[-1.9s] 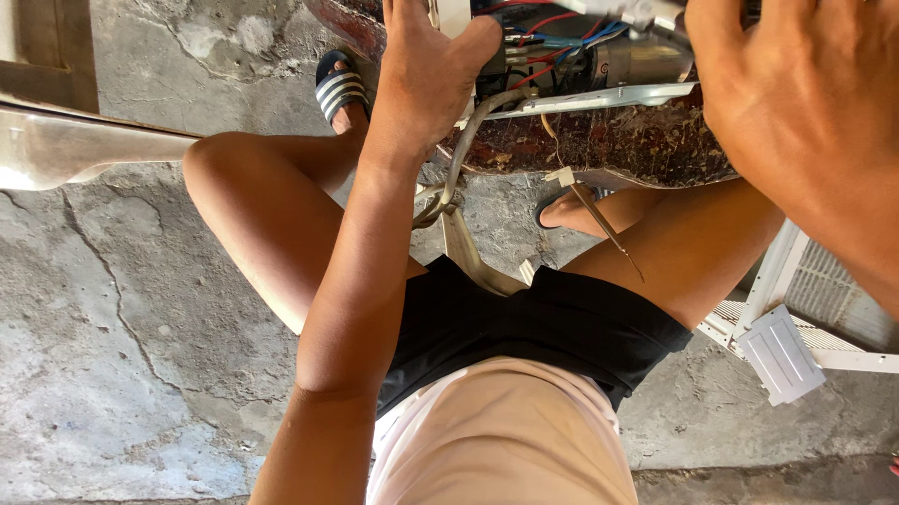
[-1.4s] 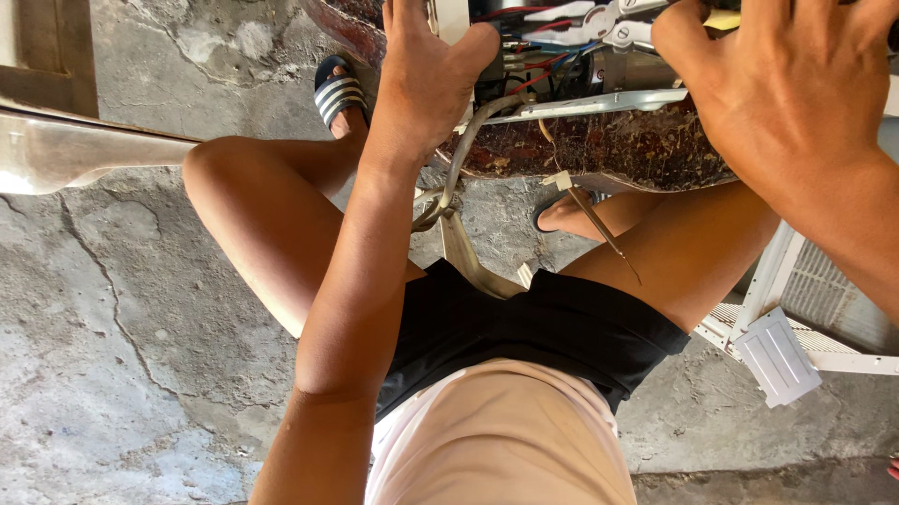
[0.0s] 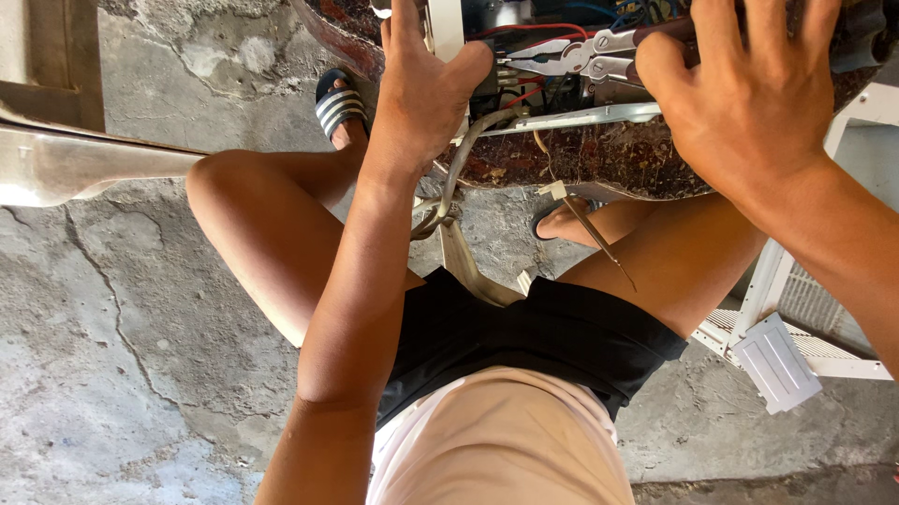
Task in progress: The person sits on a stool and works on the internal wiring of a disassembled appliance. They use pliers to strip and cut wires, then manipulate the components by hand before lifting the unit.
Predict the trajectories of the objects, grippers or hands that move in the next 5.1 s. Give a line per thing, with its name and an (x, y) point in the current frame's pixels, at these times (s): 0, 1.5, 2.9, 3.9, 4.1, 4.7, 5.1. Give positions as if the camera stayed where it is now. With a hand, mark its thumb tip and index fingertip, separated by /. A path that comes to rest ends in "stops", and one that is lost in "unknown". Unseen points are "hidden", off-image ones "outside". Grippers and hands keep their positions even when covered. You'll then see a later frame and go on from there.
multi-tool pliers: (607, 56) (636, 60) (700, 61) (712, 75) stops
black-sleeved wire bundle: hidden hidden hidden outside outside (814, 8) (817, 39)
left hand: (474, 57)/outside (469, 59)/outside (654, 120)/(647, 95) (615, 163)/(597, 161) (611, 164)/(594, 162) (676, 1)/(668, 42) outside
right hand: (682, 72)/(713, 46) (707, 84)/(744, 59) (643, 105)/(684, 100) outside outside (706, 81)/(670, 65) (609, 214)/(572, 233)

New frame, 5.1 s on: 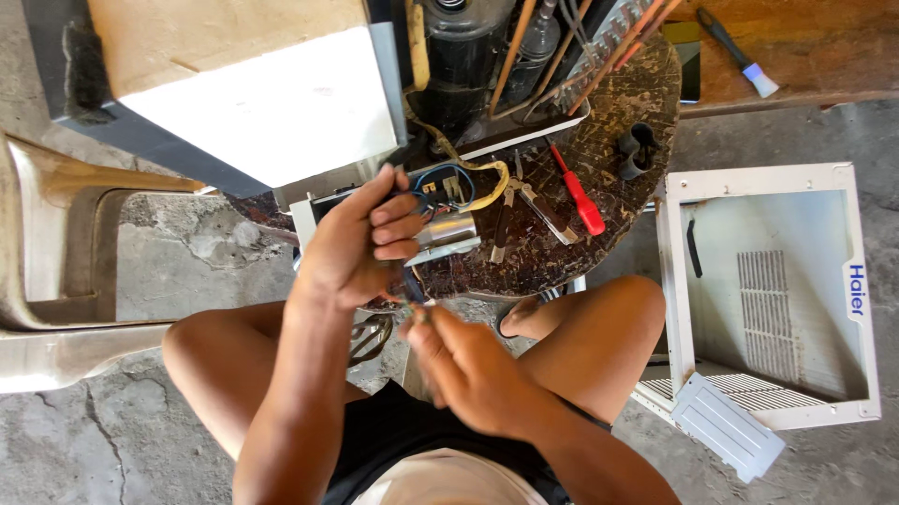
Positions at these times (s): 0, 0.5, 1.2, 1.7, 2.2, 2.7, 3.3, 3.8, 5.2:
black-sleeved wire bundle: (403, 245) (308, 192) (288, 197) (305, 208) (289, 196) stops
left hand: (383, 166)/(399, 182) (284, 226)/(283, 216) (289, 214)/(272, 221) (295, 235)/(289, 223) (276, 242)/(268, 224) (309, 188)/(298, 159) (484, 165)/(426, 99) (457, 100)/(419, 69) (474, 119)/(405, 64)
right hand: (420, 328)/(414, 343) (506, 219)/(500, 224) (507, 203)/(494, 198) (506, 205)/(494, 195) (522, 195)/(509, 189) (542, 126)/(551, 114) (457, 47)/(476, 14) outside (586, 152)/(583, 157)

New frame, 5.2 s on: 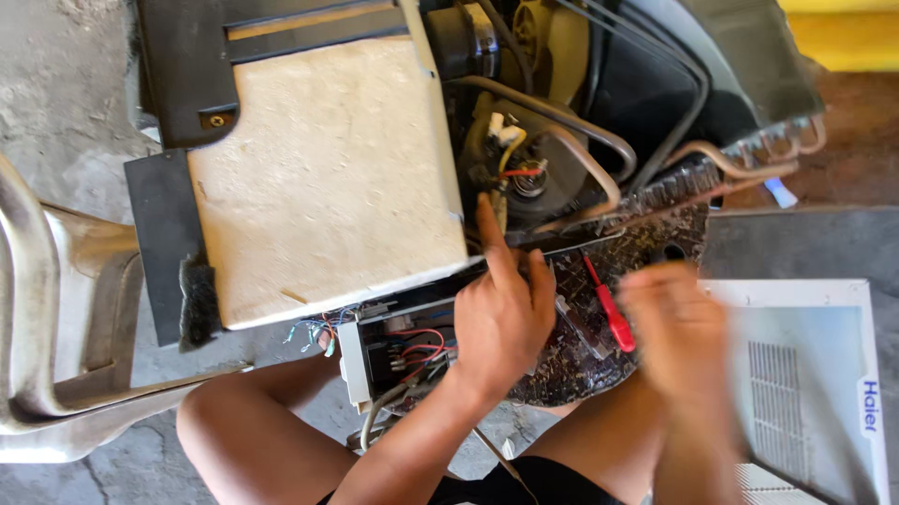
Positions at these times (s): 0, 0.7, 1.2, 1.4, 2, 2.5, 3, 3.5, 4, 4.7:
multi-tool pliers: (565, 314) (566, 295) (676, 267) (647, 242) (606, 193) (571, 234) (591, 254) (606, 231) (497, 151) (394, 124)
left hand: (534, 258)/(472, 202) (434, 253)/(439, 240) (410, 175)/(399, 121) (355, 118)/(353, 72) (366, 62)/(356, 26) (342, 82)/(319, 48) (350, 108)/(343, 76) (343, 71)/(334, 51) (446, 143)/(489, 157) (375, 124)/(408, 168)
right hand: (637, 285)/(632, 287) (559, 312)/(574, 304) (741, 295)/(665, 286) (742, 283)/(632, 270) (650, 239)/(618, 278) (606, 230)/(567, 261) (617, 244)/(601, 275) (633, 215)/(614, 255) (540, 141)/(506, 193) (459, 148)/(406, 199)

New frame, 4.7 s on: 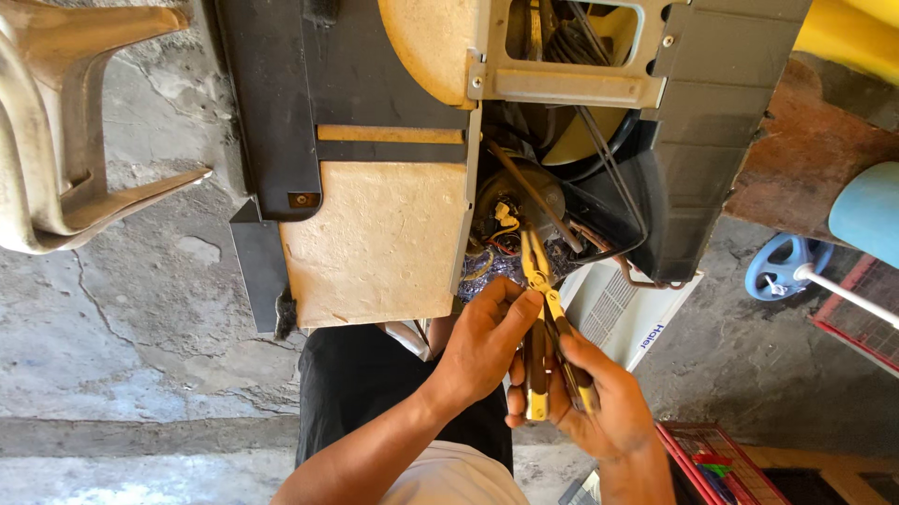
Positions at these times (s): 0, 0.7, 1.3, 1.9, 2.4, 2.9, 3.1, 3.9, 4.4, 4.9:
multi-tool pliers: (549, 320) (552, 306) (550, 278) (541, 277) (545, 283) (549, 277) (552, 275) (558, 277) (558, 278) (371, 287)
left hand: (533, 293)/(536, 312) (515, 288)/(554, 299) (502, 256)/(547, 264) (502, 255)/(543, 267) (514, 270)/(553, 282) (504, 253)/(546, 267) (506, 251)/(545, 267) (509, 251)/(550, 263) (506, 254)/(542, 266) (342, 284)/(363, 274)
right hand: (574, 337)/(525, 325) (562, 318)/(541, 329) (558, 262)/(552, 291) (539, 274)/(540, 328) (556, 306)/(538, 329) (543, 274)/(548, 314) (557, 275)/(555, 308) (556, 270)/(561, 311) (556, 272)/(563, 315) (505, 233)/(513, 214)

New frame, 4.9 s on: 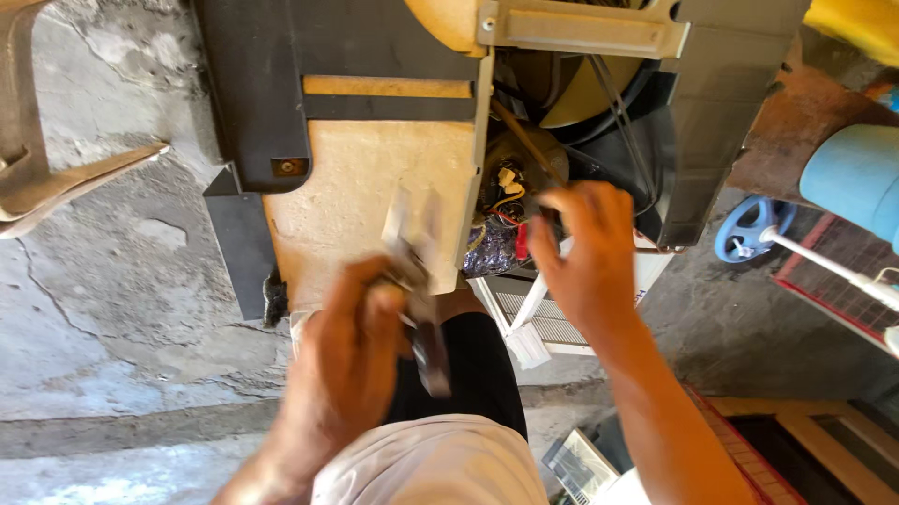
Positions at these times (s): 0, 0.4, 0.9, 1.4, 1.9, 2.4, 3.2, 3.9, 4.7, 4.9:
multi-tool pliers: (410, 288) (372, 206) (374, 195) (367, 193) (365, 196) (357, 192) stops
left hand: (389, 291)/(405, 277) (380, 205)/(341, 196) (411, 222)/(350, 165) (409, 216)/(349, 159) (405, 216)/(343, 160) (492, 297)/(482, 256) (521, 225)/(487, 189) (521, 243)/(477, 207) (520, 229)/(480, 192) (520, 226)/(480, 189)
right hand: (536, 218)/(546, 199) (525, 195)/(528, 179) (530, 186)/(527, 182) (517, 183)/(537, 174) (509, 184)/(535, 178) (491, 193)/(514, 157) (495, 196)/(519, 188) (505, 219)/(512, 207) (526, 202)/(518, 189) (527, 200)/(526, 192)

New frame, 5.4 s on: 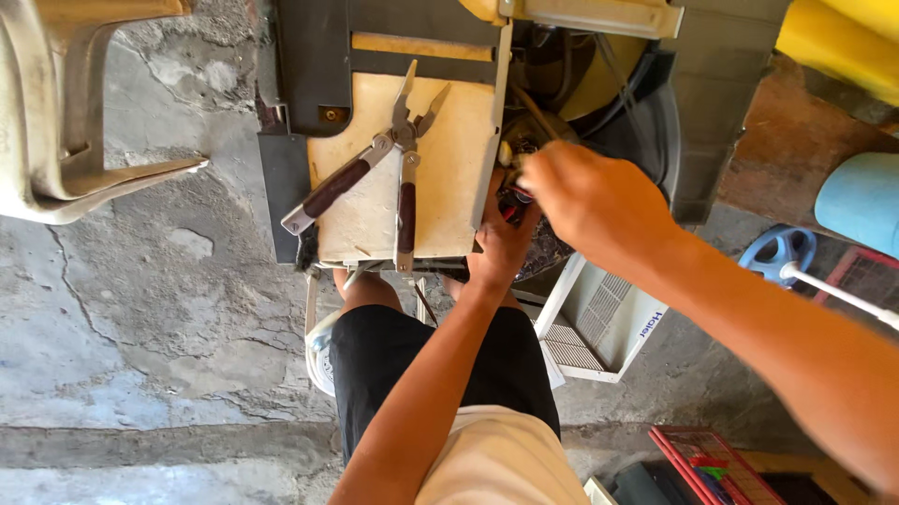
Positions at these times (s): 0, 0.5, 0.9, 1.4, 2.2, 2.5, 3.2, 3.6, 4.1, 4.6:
small metal spring clip: (517, 180) (604, 255) (565, 266) (553, 263) (559, 260) (585, 245) hidden hidden hidden hidden
left hand: (540, 201)/(502, 169) (538, 214)/(507, 177) (565, 293)/(568, 282) (438, 361)/(436, 315) (424, 292)/(414, 283) (423, 322)/(418, 316) (584, 271)/(590, 260) (574, 214)/(566, 200) (598, 230)/(592, 219) (590, 221)/(584, 212)
right hand: (537, 193)/(544, 177) (610, 256)/(602, 255) (575, 263)/(564, 262) (569, 266)/(558, 263) (571, 264)/(562, 260) (582, 255)/(591, 248) (553, 228)/(592, 223) (557, 214)/(591, 204) stops

